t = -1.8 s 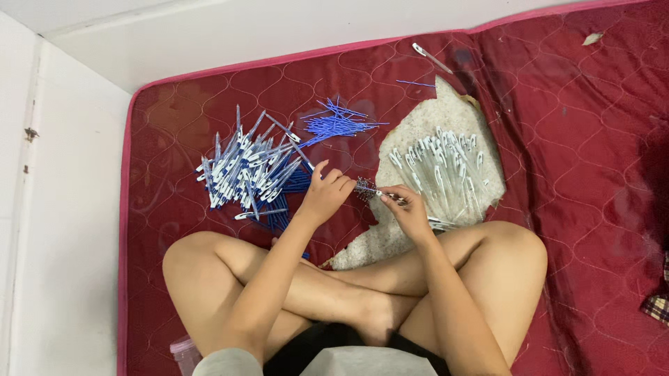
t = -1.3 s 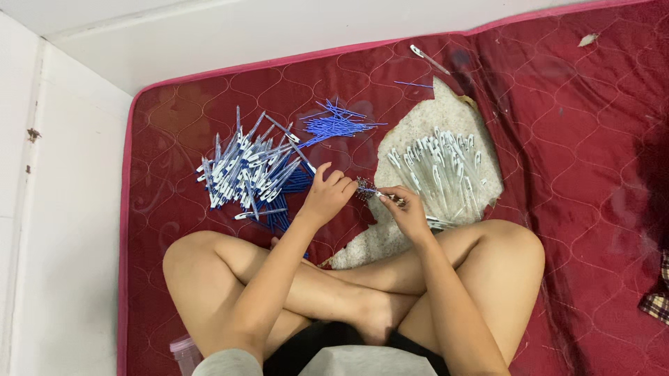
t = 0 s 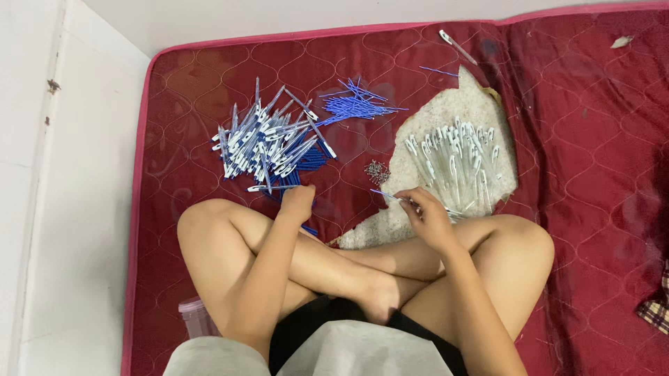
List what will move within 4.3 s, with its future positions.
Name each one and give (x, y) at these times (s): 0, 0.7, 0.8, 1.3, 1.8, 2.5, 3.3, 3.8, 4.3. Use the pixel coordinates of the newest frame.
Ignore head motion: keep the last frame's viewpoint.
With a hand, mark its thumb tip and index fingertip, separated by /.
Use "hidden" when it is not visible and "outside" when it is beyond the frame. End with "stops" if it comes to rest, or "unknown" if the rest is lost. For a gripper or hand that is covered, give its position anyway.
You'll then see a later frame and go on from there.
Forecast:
clear pen barrel with white clip: (410, 205) (401, 207) (400, 206) (392, 209) (394, 209) (393, 208) (394, 207) (387, 212) (376, 223)
thin blue ink refill: (380, 193) (373, 202) (373, 200) (365, 203) (366, 201) (365, 199) (368, 197) hidden hidden
dark blue pen plunger: hidden (351, 206) (352, 203) (346, 192) (345, 190) (343, 188) (349, 189) (363, 209) hidden
left hand: (309, 206)/(308, 199) (352, 209)/(356, 206) (351, 207)/(356, 204) (349, 192)/(350, 178) (348, 191)/(348, 177) (347, 189)/(347, 176) (341, 184)/(348, 181) (362, 209)/(366, 208) (363, 230)/(362, 224)
right hand: (401, 203)/(395, 197) (392, 204)/(385, 201) (393, 204)/(384, 201) (381, 205)/(374, 203) (383, 205)/(375, 201) (382, 205)/(376, 201) (385, 201)/(378, 199) (379, 211)/(376, 204) (375, 224)/(368, 216)

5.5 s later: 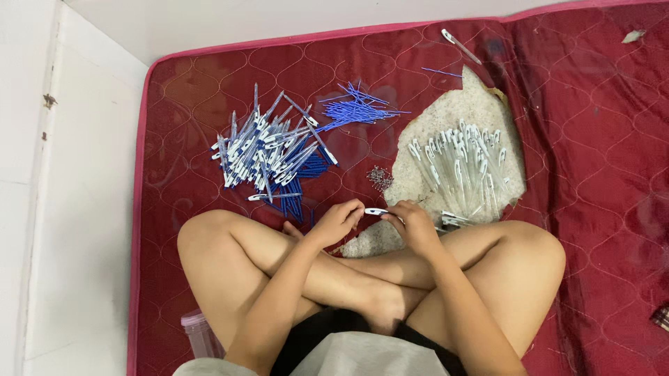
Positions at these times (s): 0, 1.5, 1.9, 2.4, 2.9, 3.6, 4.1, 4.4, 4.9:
clear pen barrel with white clip: hidden hidden hidden (406, 200) (402, 207) (431, 193) (428, 193) (430, 190) (437, 189)
left hand: (363, 210)/(368, 213) (329, 171)/(322, 165) (380, 199)/(380, 197) (384, 202)/(385, 198) (385, 203)/(386, 202) (397, 246)/(405, 236) (419, 242)/(422, 240) (413, 225)/(412, 226) (380, 191)/(374, 187)
right hand: (381, 214)/(384, 210) (430, 213)/(428, 215) (405, 220)/(402, 208) (403, 202)/(403, 197) (396, 204)/(389, 198) (425, 178)/(418, 196) (420, 179)/(418, 197) (425, 176)/(420, 194) (443, 171)/(433, 188)

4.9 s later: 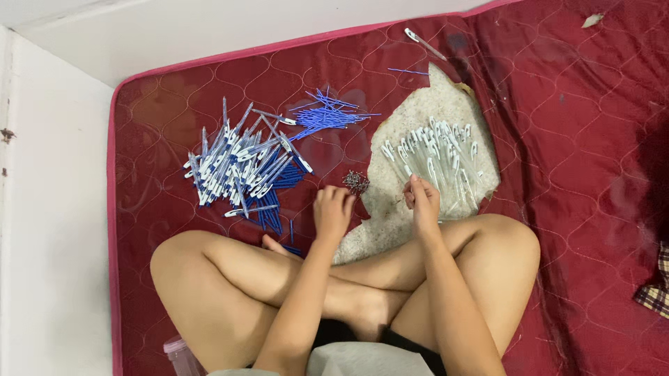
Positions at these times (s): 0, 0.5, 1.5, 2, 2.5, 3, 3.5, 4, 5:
clear pen barrel with white clip: (409, 190) (409, 184) (387, 196) (383, 200) (372, 215) stops
thin blue ink refill: hidden hidden (332, 175) (343, 200) (340, 212) (348, 206) (349, 202) (348, 204) (351, 208)
dark blue pen plunger: hidden hidden hidden hidden hidden hidden (326, 200) (335, 203) (339, 206)
left hand: (354, 196)/(349, 193) (372, 193)/(370, 179) (316, 187)/(314, 184) (321, 207)/(324, 204) (325, 210)/(326, 208) (288, 191)/(286, 185) (332, 202)/(332, 197) (336, 205)/(337, 201) (337, 205)/(341, 203)
right hand: (413, 172)/(405, 189) (409, 174)/(403, 189) (370, 196)/(372, 186) (367, 201)/(366, 190) (359, 217)/(353, 208) (360, 211)/(349, 201) (361, 208)/(351, 199) (360, 208)/(350, 199) (362, 210)/(352, 204)

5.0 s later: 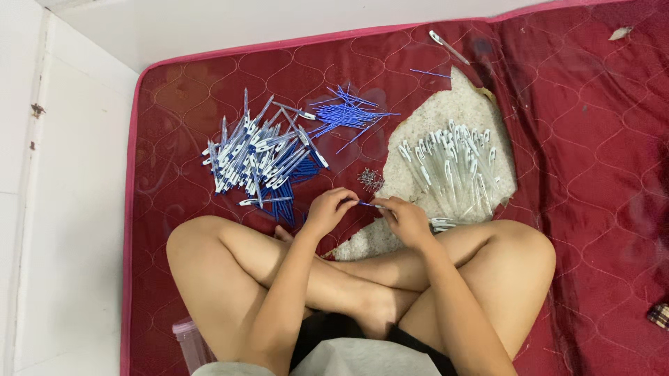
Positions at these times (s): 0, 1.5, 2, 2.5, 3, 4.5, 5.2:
thin blue ink refill: (348, 144) (348, 144) (348, 144) (348, 144) (348, 144) (348, 144) (366, 204)
left hand: (357, 200)/(360, 199) (370, 214)/(371, 218) (246, 153)/(248, 158) (321, 181)/(319, 178) (366, 203)/(365, 199) (336, 150)/(331, 150) (346, 208)/(351, 207)
right hand: (381, 207)/(372, 201) (375, 216)/(371, 206) (446, 211)/(442, 210) (435, 210)/(433, 214) (385, 209)/(379, 198) (405, 181)/(391, 185) (390, 195)/(379, 187)

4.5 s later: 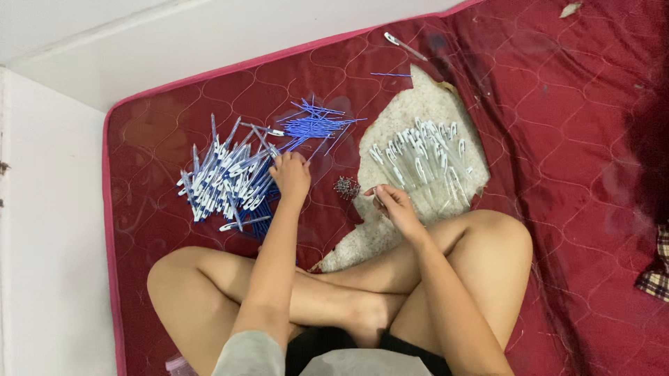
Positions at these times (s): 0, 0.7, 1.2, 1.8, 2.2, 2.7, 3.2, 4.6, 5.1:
clear pen barrel with white clip: (380, 201) (371, 204) (362, 224) stops
thin blue ink refill: (316, 151) (339, 214) (335, 227) (341, 219) (339, 221) (337, 217) stops
left hand: (309, 162)/(303, 163) (322, 221)/(328, 218) (323, 226)/(330, 227) (275, 206)/(261, 202) (279, 207)/(266, 211) (327, 212)/(325, 198) (334, 217)/(338, 204) (336, 215)/(334, 204) (336, 219)/(337, 209)
right hand: (377, 185)/(365, 190) (362, 202)/(350, 195) (351, 229)/(343, 223) (351, 219)/(342, 214) stops

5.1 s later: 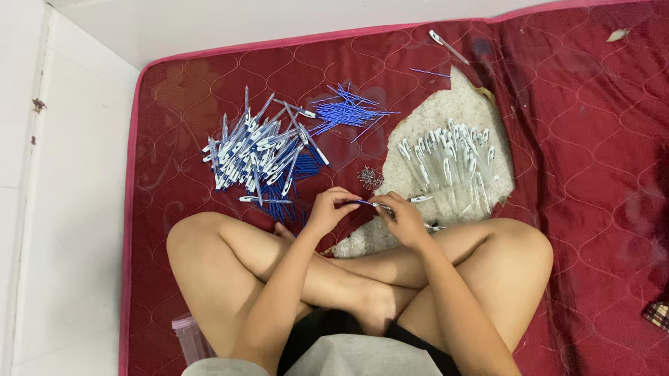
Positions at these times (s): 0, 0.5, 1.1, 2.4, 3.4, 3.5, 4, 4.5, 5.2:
left hand: (360, 206)/(362, 197) (359, 206)/(361, 197) (367, 217)/(365, 210) (367, 212)/(363, 224) (356, 195)/(358, 205) (359, 194)/(357, 213) (360, 197)/(359, 207) (358, 199)/(353, 214) (366, 202)/(367, 203)

